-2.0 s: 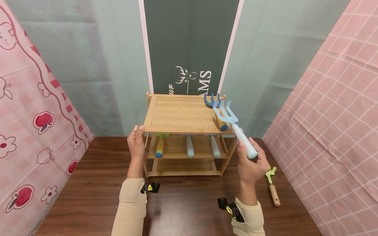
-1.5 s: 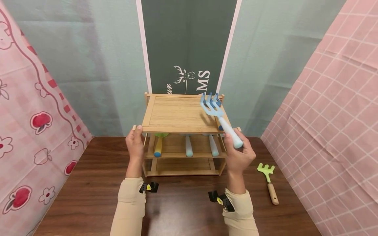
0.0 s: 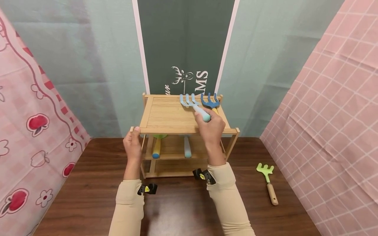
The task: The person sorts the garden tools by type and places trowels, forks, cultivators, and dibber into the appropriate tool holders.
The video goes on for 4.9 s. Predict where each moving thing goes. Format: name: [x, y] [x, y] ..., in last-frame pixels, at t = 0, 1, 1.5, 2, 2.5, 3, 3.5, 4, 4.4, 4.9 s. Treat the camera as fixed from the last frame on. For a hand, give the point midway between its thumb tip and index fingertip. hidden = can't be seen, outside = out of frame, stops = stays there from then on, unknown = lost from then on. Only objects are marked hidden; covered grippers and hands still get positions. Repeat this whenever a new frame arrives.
light blue garden fork: [196, 108] [188, 111] stops
right hand: [204, 110] [189, 125] [191, 126] [196, 144] [207, 151] [217, 157] [228, 165] [236, 173] [244, 178] [255, 187]

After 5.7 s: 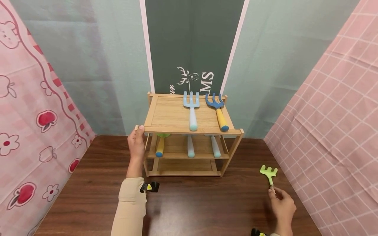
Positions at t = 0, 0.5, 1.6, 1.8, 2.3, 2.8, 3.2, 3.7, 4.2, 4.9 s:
green hand rake with wooden handle: [272, 186] [272, 186] [272, 187] [272, 187] [273, 186] [276, 185] [276, 181] [276, 179] [278, 174] [276, 166]
right hand: [279, 190] [289, 193] [280, 200] [281, 200] [282, 201] [289, 195] [288, 192] [290, 191] [293, 187] [291, 179]

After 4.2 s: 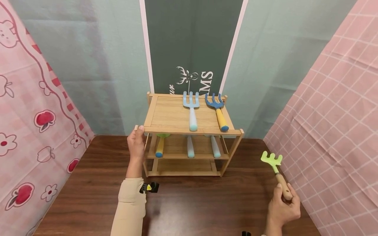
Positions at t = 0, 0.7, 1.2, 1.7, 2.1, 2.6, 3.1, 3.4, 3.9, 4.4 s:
green hand rake with wooden handle: [278, 174] [276, 166] [270, 154] [259, 144] [242, 138] [223, 130] [209, 125] [201, 123] [185, 116] [177, 111]
right hand: [292, 187] [290, 179] [286, 169] [276, 159] [259, 151] [238, 142] [223, 136] [216, 132] [197, 123] [183, 113]

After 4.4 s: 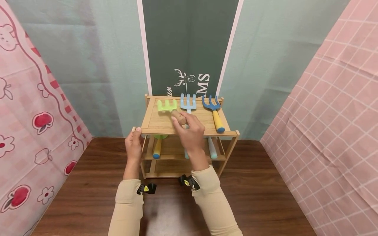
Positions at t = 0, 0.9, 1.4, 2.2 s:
green hand rake with wooden handle: [174, 113] [167, 111] [163, 112] [161, 113]
right hand: [179, 115] [167, 110] [167, 121] [157, 125]

